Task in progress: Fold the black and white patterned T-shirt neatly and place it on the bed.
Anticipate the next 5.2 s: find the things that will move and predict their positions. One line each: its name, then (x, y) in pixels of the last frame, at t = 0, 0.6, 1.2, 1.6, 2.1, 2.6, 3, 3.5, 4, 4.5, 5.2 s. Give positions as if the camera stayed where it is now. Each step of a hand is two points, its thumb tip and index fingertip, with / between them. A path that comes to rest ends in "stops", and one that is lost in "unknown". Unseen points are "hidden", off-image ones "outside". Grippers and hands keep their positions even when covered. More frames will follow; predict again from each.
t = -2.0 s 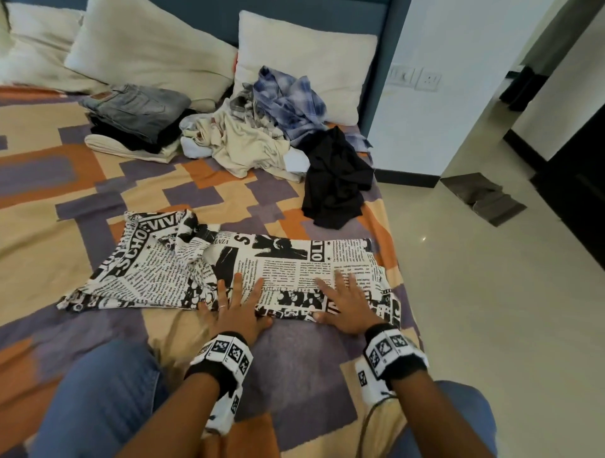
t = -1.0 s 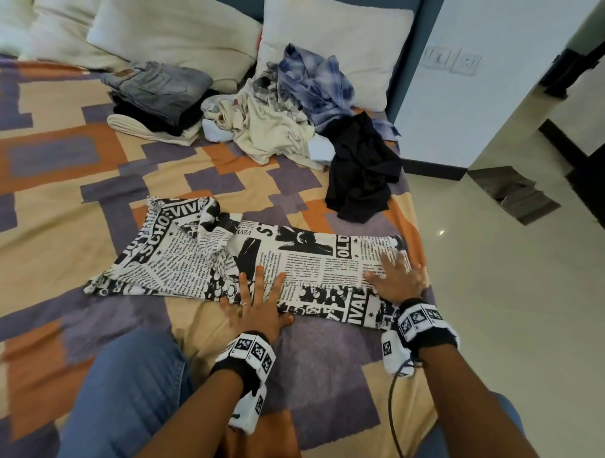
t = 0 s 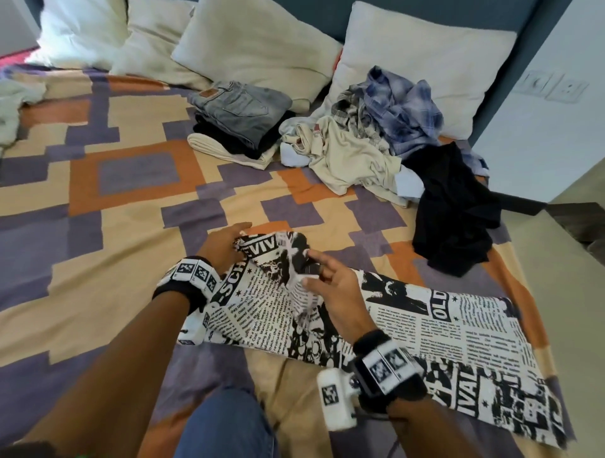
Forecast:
black and white newspaper-print T-shirt: (364, 321) (364, 332) (371, 331) (382, 333) (373, 328) (373, 331) (383, 317) (345, 321) (347, 321) (353, 323) (364, 318)
left hand: (238, 256)/(247, 228) (212, 266)/(229, 264) (214, 274)/(230, 262) (211, 274)/(230, 262) (214, 272)/(229, 263) (217, 271)/(229, 260) (220, 273)/(226, 254) (229, 233)/(231, 222) (234, 243)/(243, 239) (231, 243)/(229, 237) (300, 306)/(292, 256)
right hand: (304, 288)/(311, 257) (269, 330)/(286, 285) (270, 318)/(274, 310) (328, 286)/(323, 290) (288, 312)/(304, 303) (290, 272)/(296, 282) (345, 251)/(348, 262) (344, 273)/(360, 260) (338, 286)/(360, 270) (349, 285)/(364, 268) (338, 333)/(356, 294)

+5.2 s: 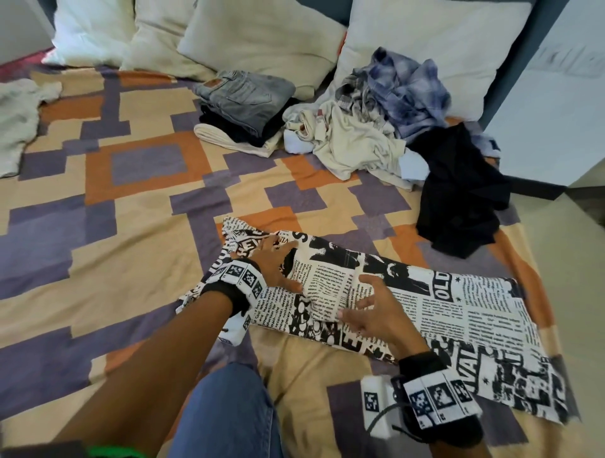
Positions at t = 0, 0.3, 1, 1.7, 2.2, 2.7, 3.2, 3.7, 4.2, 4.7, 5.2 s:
black and white newspaper-print T-shirt: (364, 297) (355, 300) (371, 303) (369, 297) (374, 306) (354, 302) (351, 300) (351, 304) (349, 301) (352, 302) (323, 297)
left hand: (301, 287)/(294, 240) (321, 301)/(298, 246) (318, 280)/(301, 250) (256, 237)/(246, 240) (270, 245)/(247, 233) (352, 307)/(320, 262) (395, 331)/(398, 324) (404, 353)/(425, 318) (421, 330)/(422, 328) (424, 362)/(455, 337) (379, 290)/(371, 310)
right hand: (337, 311)/(355, 274) (336, 242)/(345, 258) (329, 299)/(338, 278) (337, 329)/(323, 307) (314, 297)/(319, 278) (488, 353)/(488, 345) (520, 347)/(514, 351) (558, 347)/(572, 347) (505, 335)/(515, 332) (513, 324)/(517, 312) (414, 315)/(401, 312)

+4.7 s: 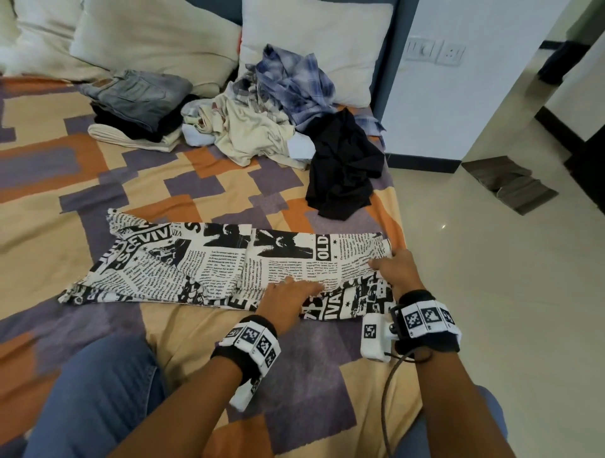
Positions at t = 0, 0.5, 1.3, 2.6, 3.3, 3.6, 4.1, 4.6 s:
black and white newspaper-print T-shirt: (236, 266) (201, 262) (198, 266) (237, 260) (227, 265) (235, 266) (231, 262) (225, 234)
left hand: (301, 307)/(325, 281) (255, 251)/(255, 271) (261, 266)/(250, 263) (295, 284)/(295, 269) (204, 242)/(200, 264) (185, 270)/(180, 264) (253, 286)/(238, 255) (198, 205)/(244, 223)
right hand: (369, 263)/(374, 253) (280, 265)/(268, 264) (317, 276)/(314, 276) (335, 245)/(339, 245) (230, 243)/(230, 248) (285, 246)/(286, 245) (265, 268)/(274, 243) (239, 240)/(240, 224)

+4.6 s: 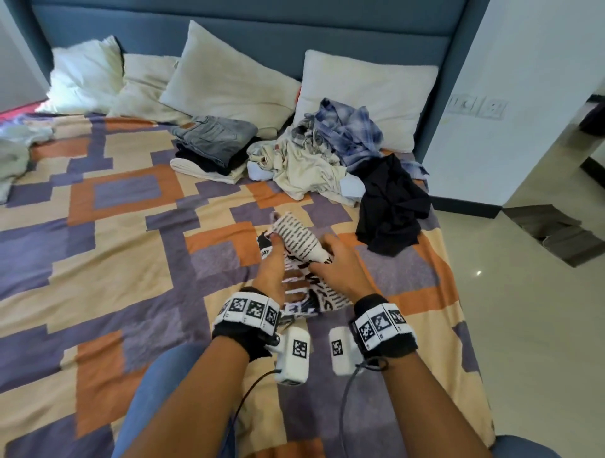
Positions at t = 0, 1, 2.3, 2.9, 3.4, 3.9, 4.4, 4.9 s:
black and white newspaper-print T-shirt: (298, 260) (326, 313) stops
left hand: (278, 232)/(313, 251) (298, 303)/(284, 311) (283, 315)/(285, 319) (281, 294)/(283, 309) (274, 295)/(275, 311) (279, 274)/(278, 286) (302, 308)/(283, 314) (276, 310)/(279, 326)
right hand: (309, 266)/(312, 252) (357, 300)/(363, 310) (374, 303)/(376, 315) (372, 298)/(373, 312) (371, 285)/(371, 302) (356, 276)/(357, 286) (359, 320)/(364, 320) (372, 324)/(373, 333)

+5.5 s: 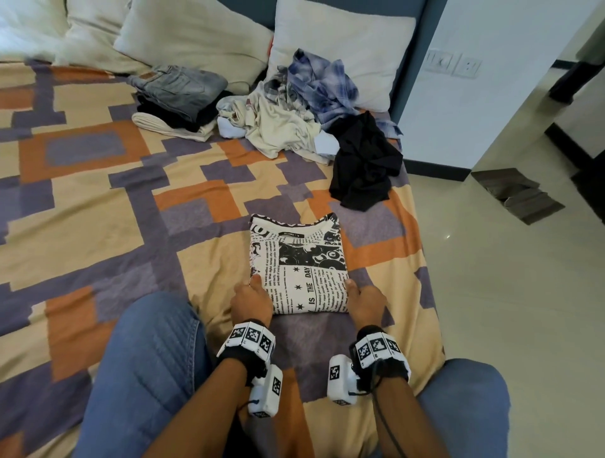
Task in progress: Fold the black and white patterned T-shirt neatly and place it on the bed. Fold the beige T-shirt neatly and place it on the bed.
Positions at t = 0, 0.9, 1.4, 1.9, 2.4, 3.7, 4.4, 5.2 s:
black and white newspaper-print T-shirt: (298, 266) (297, 261) (204, 183) (137, 136) (144, 143) stops
beige T-shirt: (276, 124) (276, 124) (276, 124) (276, 124) (276, 124) (272, 142) (295, 267) (315, 213)
left hand: (253, 274)/(249, 289) (278, 250)/(277, 259) (180, 187)/(191, 188) (124, 143)/(124, 153) (158, 164)/(142, 176) (269, 169)/(260, 161) (270, 246)/(268, 249) (230, 190)/(212, 164)
right hand: (348, 279)/(350, 302) (316, 267)/(320, 255) (226, 186)/(235, 172) (165, 122)/(176, 114) (211, 163)/(212, 158) (293, 134)/(286, 139) (338, 269)/(348, 273) (416, 191)/(422, 185)

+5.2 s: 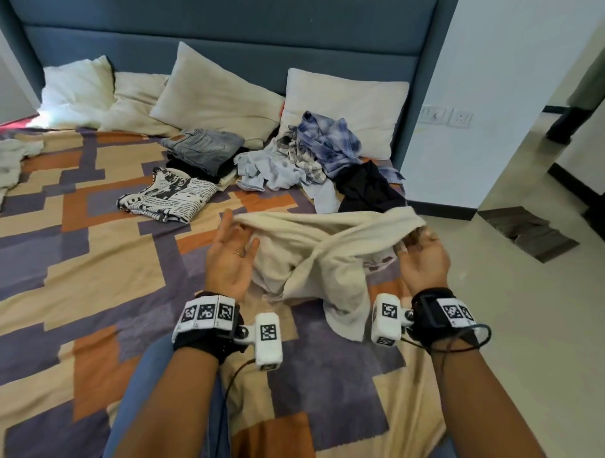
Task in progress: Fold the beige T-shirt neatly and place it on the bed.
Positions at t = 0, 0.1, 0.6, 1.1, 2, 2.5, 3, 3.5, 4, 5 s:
beige T-shirt: (323, 255) (320, 262) (314, 273) (317, 267) (363, 248) (308, 278) (317, 281) (328, 309) (330, 306) (330, 295)
left hand: (247, 235)/(231, 213) (262, 238)/(239, 210) (297, 313)/(271, 290) (305, 214)/(317, 207) (312, 248)/(324, 236) (301, 217)/(307, 197) (279, 234)/(275, 228) (299, 283)/(300, 265) (292, 261)/(289, 263) (284, 244)/(284, 238)
right hand: (416, 233)/(420, 228) (409, 236)/(411, 230) (346, 296)/(347, 292) (329, 298)/(344, 252) (422, 213)/(415, 198) (336, 285)/(334, 264) (382, 221)/(393, 240) (387, 251)/(384, 252) (377, 272)/(386, 280) (407, 238)/(407, 249)

